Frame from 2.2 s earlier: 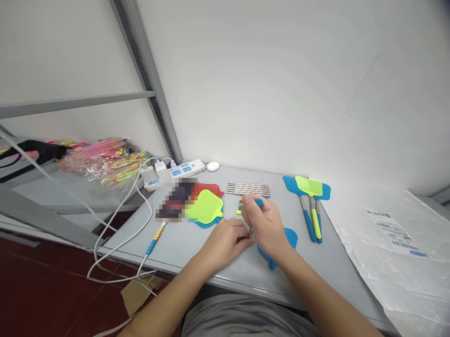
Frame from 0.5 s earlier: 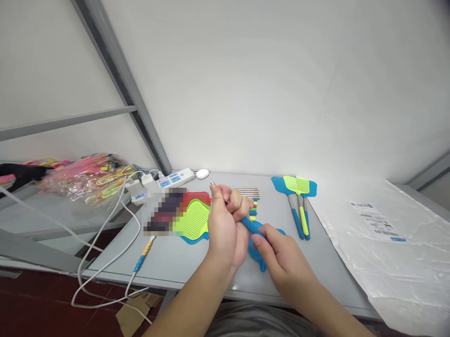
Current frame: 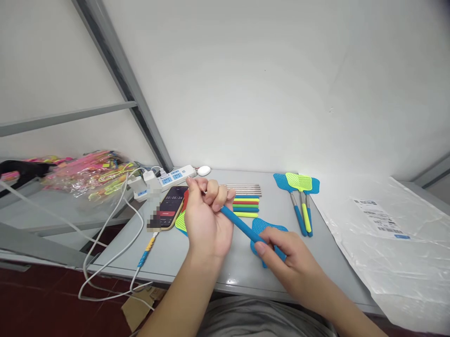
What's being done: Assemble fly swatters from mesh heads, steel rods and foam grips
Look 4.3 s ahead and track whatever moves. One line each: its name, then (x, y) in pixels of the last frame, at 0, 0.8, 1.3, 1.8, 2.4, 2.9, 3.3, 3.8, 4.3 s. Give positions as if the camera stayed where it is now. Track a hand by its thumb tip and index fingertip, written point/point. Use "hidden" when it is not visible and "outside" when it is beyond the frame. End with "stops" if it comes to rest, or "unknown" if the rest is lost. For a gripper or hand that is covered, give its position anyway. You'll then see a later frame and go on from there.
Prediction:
blue foam grip: (247, 231) (249, 230) (248, 230) (250, 217) (246, 221) (248, 239) (235, 258) (232, 288) hidden
telescopic steel rod: (206, 196) (223, 198) (227, 196) (230, 183) (218, 192) (220, 209) (241, 217) (263, 236) (261, 235)
left hand: (193, 176)/(204, 190) (207, 176)/(222, 193) (215, 175)/(231, 199) (221, 171)/(237, 193) (212, 178)/(222, 193) (217, 201)/(227, 208) (243, 215)/(250, 226) (265, 244)/(268, 249) (263, 242)/(267, 233)
right hand: (255, 242)/(267, 261) (249, 239)/(257, 255) (249, 237)/(251, 254) (251, 225)/(254, 244) (258, 235)/(264, 254) (250, 247)/(251, 250) (259, 253)/(266, 226) (265, 252)/(269, 231) (266, 249)/(270, 230)

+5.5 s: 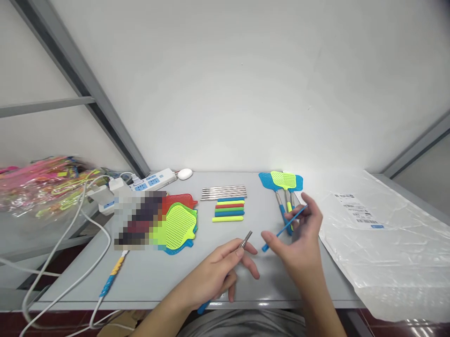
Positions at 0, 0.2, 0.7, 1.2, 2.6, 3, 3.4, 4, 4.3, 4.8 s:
blue foam grip: (203, 308) (199, 308) hidden hidden (184, 235) (210, 250) (207, 259) (213, 231) (216, 219) (196, 258)
telescopic steel rod: (244, 242) (245, 246) (248, 250) (240, 258) (235, 240) (268, 238) (278, 232) (256, 227) (272, 228) (266, 241)
blue mesh swatter head: (287, 226) (276, 213) (275, 219) (273, 228) (285, 251) (327, 234) (319, 222) (345, 215) (399, 243) (353, 224)
left hand: (245, 248)/(256, 255) (245, 251)/(258, 254) (247, 256)/(259, 258) (242, 262)/(254, 261) (231, 242)/(238, 234) (263, 245)/(269, 232) (266, 240)/(264, 244) (218, 237)/(226, 229) (223, 231)/(221, 227) (262, 242)/(265, 240)
right hand: (265, 227)/(302, 196) (254, 217)/(285, 187) (255, 223)/(280, 188) (256, 225)/(273, 200) (269, 235)/(272, 220) (274, 239)/(272, 234) (285, 230)/(279, 229) (285, 222)/(278, 221) (295, 228)/(287, 228) (291, 234)/(283, 236)

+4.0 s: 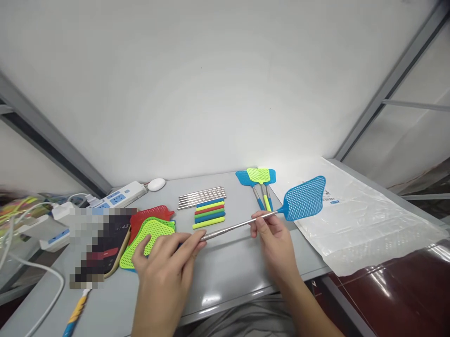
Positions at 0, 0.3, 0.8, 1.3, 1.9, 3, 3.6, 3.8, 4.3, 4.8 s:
blue foam grip: (192, 241) (194, 227) (176, 274) (135, 272) (154, 270) (119, 270) (128, 270) (140, 265) (160, 248) (157, 246)
telescopic steel rod: (236, 227) (250, 224) (246, 237) (234, 239) (246, 244) (269, 235) (263, 235) (270, 233) (276, 221) (281, 226)
blue mesh swatter head: (304, 199) (343, 214) (311, 204) (321, 217) (339, 220) (395, 219) hidden hidden hidden hidden
left hand: (198, 245)/(206, 235) (202, 238)/(198, 234) (242, 240)/(245, 237) (213, 245)/(219, 241) (219, 247)/(226, 244) (181, 250)/(193, 245) (179, 250)/(193, 243) (177, 249)/(192, 242) (190, 236)/(191, 229) (184, 235)/(191, 230)
right hand: (260, 216)/(255, 216) (270, 219)/(263, 221) (267, 226)/(260, 229) (273, 226)/(264, 227) (268, 232)/(259, 236) (320, 217)/(310, 221) (285, 225)/(275, 231) (302, 215)/(293, 223) (299, 215)/(292, 210) (297, 216)/(298, 228)

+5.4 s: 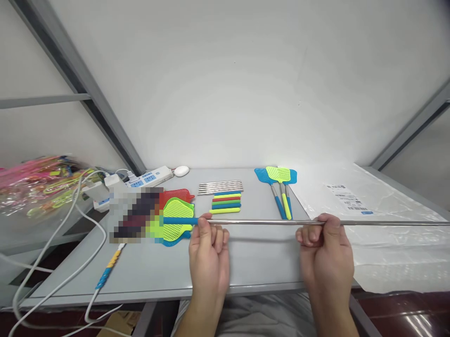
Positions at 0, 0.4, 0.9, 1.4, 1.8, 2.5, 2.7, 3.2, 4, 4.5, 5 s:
blue foam grip: (181, 221) (199, 240) (135, 222) (173, 228) (223, 222) (211, 240) (198, 240) (221, 241) (269, 197) (262, 196) (265, 197)
telescopic steel rod: (295, 222) (297, 226) (255, 219) (255, 225) (259, 229) (264, 229) (252, 227) (262, 236) (275, 180) (265, 187) (264, 189)
blue mesh swatter head: hidden (420, 206) (381, 215) (352, 215) (376, 256) (330, 218) (315, 215) (335, 226) (278, 154) (264, 172) (257, 172)
left hand: (204, 217)/(211, 216) (229, 235)/(235, 231) (161, 217)/(174, 215) (200, 222)/(210, 222) (225, 222)/(234, 237) (203, 228)/(190, 229) (187, 230)/(174, 234) (206, 231)/(211, 232) (273, 201)/(274, 219) (264, 204)/(262, 212) (274, 203)/(267, 211)
right hand: (333, 218)/(319, 221) (277, 225)/(266, 224) (337, 211)/(325, 213) (314, 215)/(300, 217) (288, 226)/(277, 232) (327, 216)/(297, 215) (324, 215)/(311, 215) (328, 224)/(315, 229) (291, 216)/(286, 213) (287, 222)/(287, 214) (284, 224)/(283, 212)

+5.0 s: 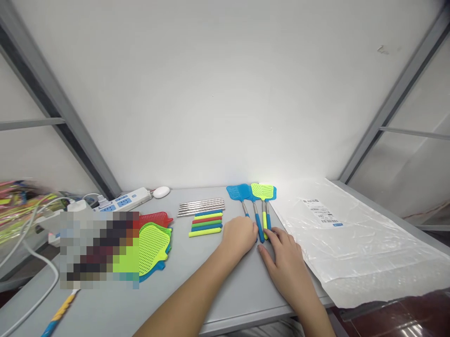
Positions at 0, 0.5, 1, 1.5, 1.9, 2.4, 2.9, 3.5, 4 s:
blue foam grip: (247, 216) (252, 227) (253, 228) (251, 228) (249, 219) (251, 228) (253, 235) stops
blue fly swatter: (255, 208) (255, 208) (255, 208) (255, 208) (255, 209) (255, 195) (257, 229) stops
left hand: (254, 222)/(249, 231) (258, 244)/(251, 240) (244, 261)/(241, 255) (255, 256)/(253, 237) (265, 242)/(259, 230) (265, 212)/(261, 212) (267, 209)/(260, 206) (268, 206)/(262, 214) (267, 206)/(262, 212)

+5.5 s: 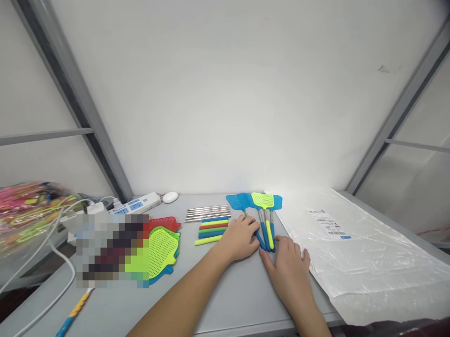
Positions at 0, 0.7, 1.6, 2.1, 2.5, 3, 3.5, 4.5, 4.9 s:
lime green foam grip: (209, 240) (209, 240) (209, 240) (209, 240) (209, 240) (209, 240) (202, 240) (215, 241) (220, 253)
telescopic steel rod: hidden hidden hidden hidden (210, 211) (210, 211) (211, 213) (232, 190) (240, 215)
left hand: (257, 238)/(260, 233) (274, 237)/(267, 231) (264, 235)/(261, 230) (263, 233)/(261, 225) (211, 218)/(209, 223) (219, 238)/(217, 235) (200, 243)/(195, 244) (212, 241)/(212, 240) (228, 254)/(223, 256)
right hand: (266, 247)/(274, 239) (268, 250)/(273, 244) (266, 249)/(272, 238) (267, 249)/(275, 236) (252, 213)/(253, 205) (198, 199)/(199, 204) (184, 212)/(187, 215) (227, 165)/(226, 166) (245, 172)/(241, 183)

